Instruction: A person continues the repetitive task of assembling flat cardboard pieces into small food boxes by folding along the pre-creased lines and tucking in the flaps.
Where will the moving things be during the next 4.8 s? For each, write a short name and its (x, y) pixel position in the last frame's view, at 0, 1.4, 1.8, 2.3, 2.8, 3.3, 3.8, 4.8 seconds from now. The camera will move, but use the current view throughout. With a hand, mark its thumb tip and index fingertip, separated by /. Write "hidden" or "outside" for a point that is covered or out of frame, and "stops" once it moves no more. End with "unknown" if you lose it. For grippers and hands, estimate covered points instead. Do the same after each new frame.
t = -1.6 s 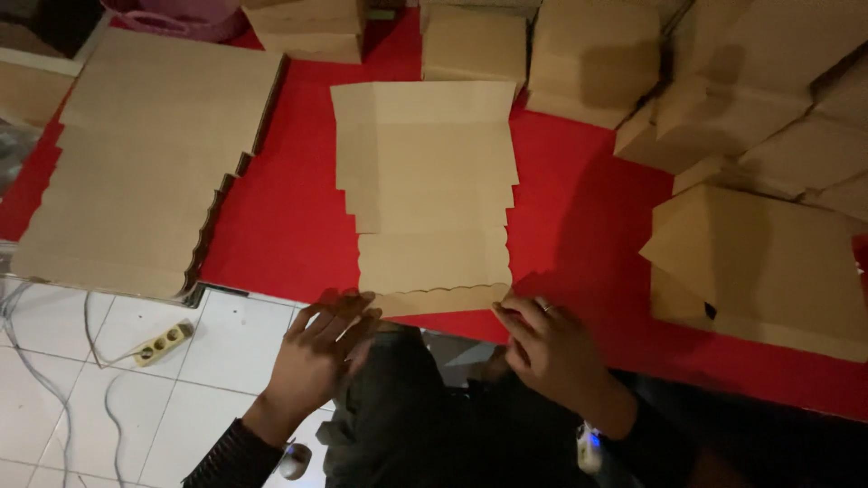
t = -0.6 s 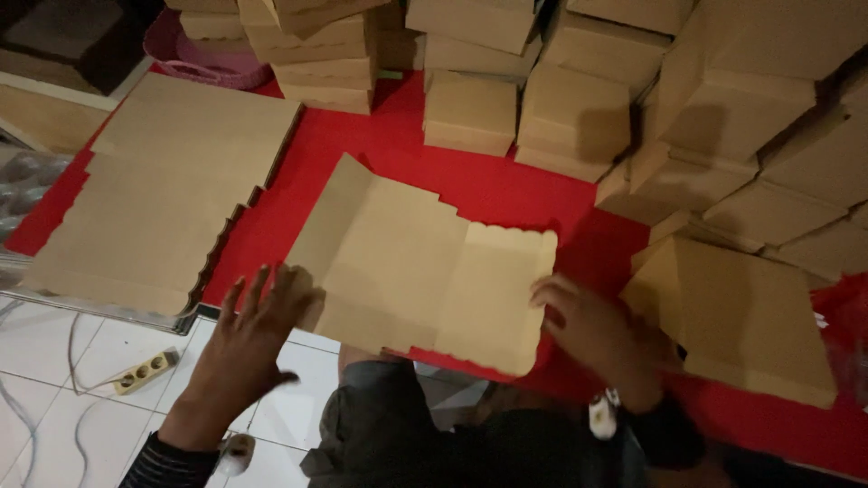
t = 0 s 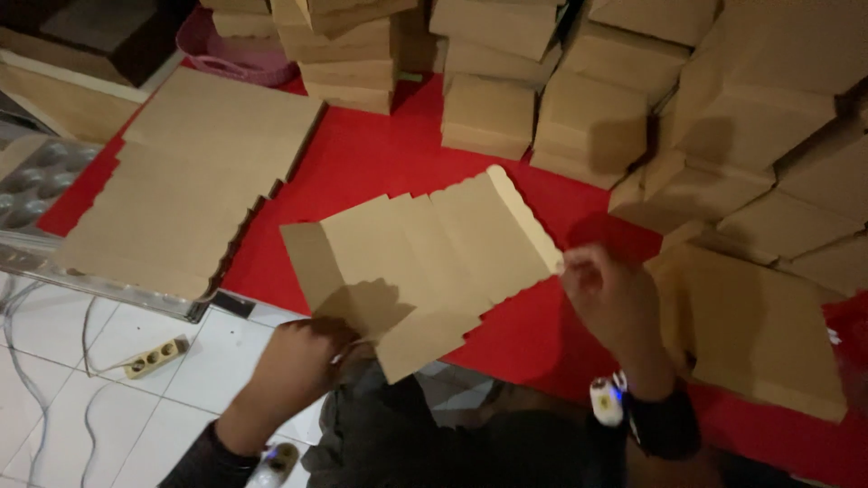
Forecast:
scalloped brown cardboard box blank: (423, 268) (445, 257) (451, 255) stops
left hand: (353, 348)/(344, 357) (481, 355)/(464, 346) (482, 329)/(480, 333) (487, 327)/(477, 337) (494, 329)/(484, 340) (491, 330)/(484, 337) (498, 343)/(506, 328) (507, 339)/(493, 332)
right hand: (565, 276)/(571, 259) (505, 352)/(507, 341) (493, 337)/(498, 349) (490, 335)/(494, 340) (486, 339)/(489, 345) (485, 338)/(491, 342) (489, 340)/(492, 340) (494, 332)/(495, 344)

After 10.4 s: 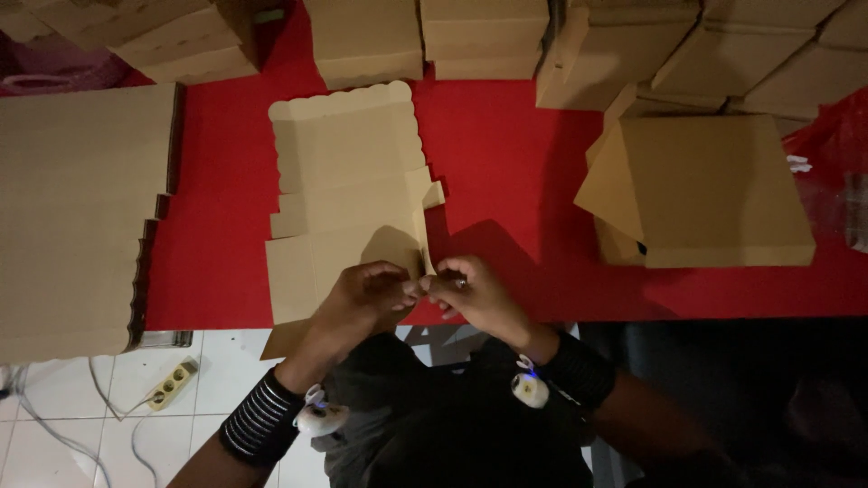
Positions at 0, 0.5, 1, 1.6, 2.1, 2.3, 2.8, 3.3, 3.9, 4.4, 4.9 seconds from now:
scalloped brown cardboard box blank: (346, 216) (345, 215) (343, 218) (348, 222) (340, 223) (339, 219) (343, 219) (323, 236) (236, 239) (264, 216) (259, 199)
left hand: (423, 283)/(420, 286) (419, 286)/(422, 284) (413, 287)/(412, 294) (430, 289)/(424, 289) (429, 280)/(421, 294) (427, 286)/(430, 283) (394, 305)/(399, 295) (391, 402)/(381, 332) (370, 242)/(365, 230) (390, 153)/(385, 169) (393, 145)/(380, 152)
right hand: (424, 286)/(432, 276) (422, 282)/(430, 276) (427, 286)/(431, 283) (427, 277)/(436, 277) (427, 289)/(431, 285) (425, 295)/(438, 292) (441, 262)/(462, 259) (456, 232)/(461, 239) (333, 172)/(334, 117) (394, 211)/(385, 150) (409, 168)/(423, 160)

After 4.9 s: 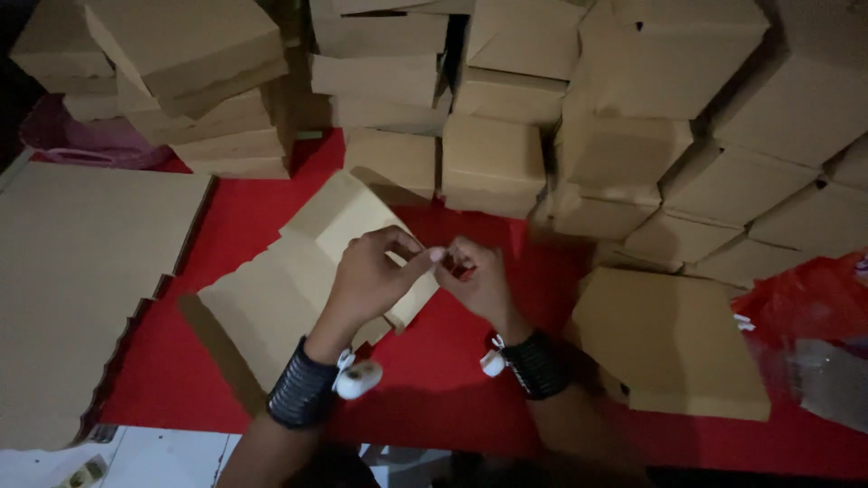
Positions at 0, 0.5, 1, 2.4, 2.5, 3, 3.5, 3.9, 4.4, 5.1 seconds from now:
scalloped brown cardboard box blank: (309, 278) (404, 285) (423, 272) (418, 273) (416, 273) (426, 269) (427, 269) (445, 266) stops
left hand: (437, 252)/(421, 255) (458, 172)/(455, 196) (450, 176)/(450, 184) (435, 182)/(447, 174) (440, 205)/(450, 186) (447, 192)/(424, 206) (434, 177)/(439, 165) (461, 182)/(466, 171) (467, 184)/(472, 178) (469, 183)/(474, 180)
right hand: (431, 269)/(443, 265) (458, 196)/(476, 185) (465, 181)/(476, 184) (478, 177)/(470, 175) (485, 175)/(479, 171) (499, 166)/(497, 176) (499, 176)/(498, 178) (484, 175)/(491, 177) (487, 181)/(490, 183) (490, 175)/(494, 180)

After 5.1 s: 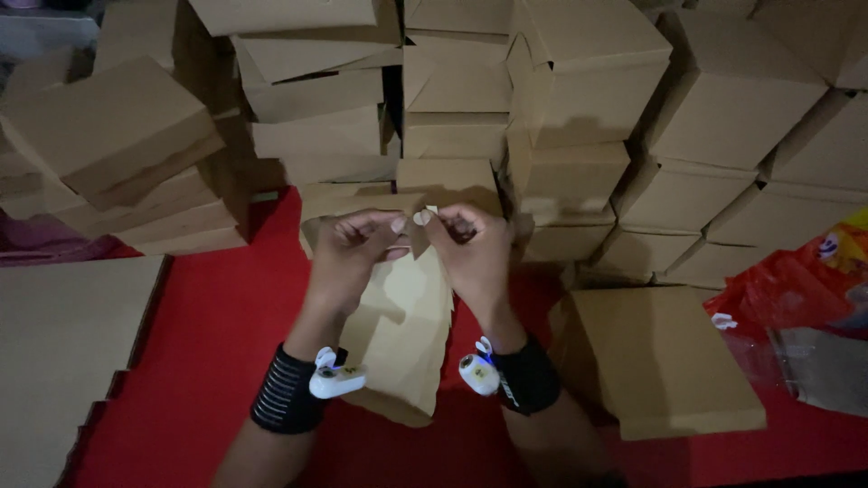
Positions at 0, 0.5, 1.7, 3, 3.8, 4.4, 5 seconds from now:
scalloped brown cardboard box blank: (396, 305) (392, 307) (378, 295) (373, 248) (358, 228) (413, 260) (413, 264)
left hand: (405, 226)/(410, 221) (406, 222)/(408, 214) (382, 214)/(386, 210) (465, 309)/(423, 287) (411, 251)/(407, 250) (429, 241)/(426, 225) (426, 243)/(425, 235)
right hand: (423, 215)/(429, 219) (422, 214)/(428, 217) (390, 242)/(386, 217) (442, 213)/(449, 203) (431, 211)/(433, 200) (442, 228)/(441, 212) (441, 232)/(446, 217)

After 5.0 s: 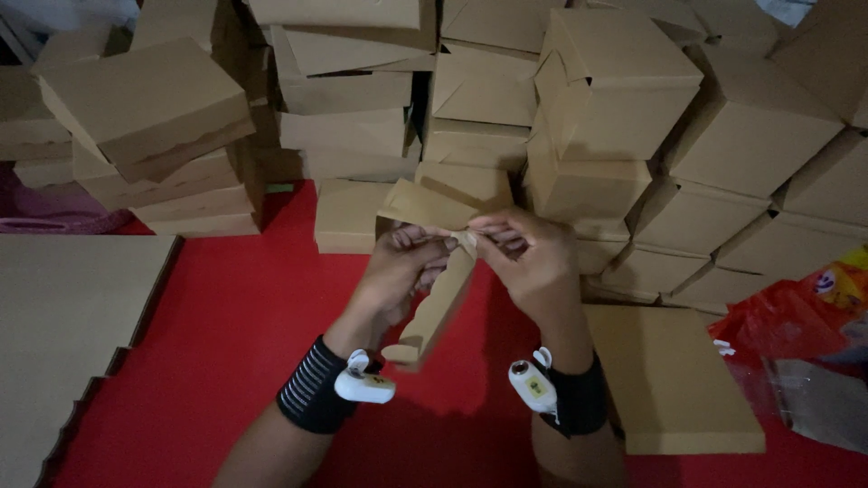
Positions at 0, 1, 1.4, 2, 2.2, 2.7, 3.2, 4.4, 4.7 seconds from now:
scalloped brown cardboard box blank: (441, 264) (429, 266) (431, 271) (433, 271) (430, 270) (429, 271) (423, 271) (394, 240) (398, 207)
left hand: (454, 245)/(452, 238) (456, 234)/(451, 231) (455, 236)/(450, 232) (455, 234)/(448, 229) (455, 232)/(449, 228) (454, 236)/(453, 231) (449, 232)/(449, 230) (387, 194)/(379, 202) (377, 198)/(389, 186)
right hand: (473, 235)/(478, 222) (480, 228)/(473, 218) (483, 230)/(479, 219) (481, 228)/(478, 219) (478, 230)/(477, 223) (476, 237)/(476, 232) (468, 243)/(466, 239) (416, 340)/(438, 237) (416, 300)/(439, 231)

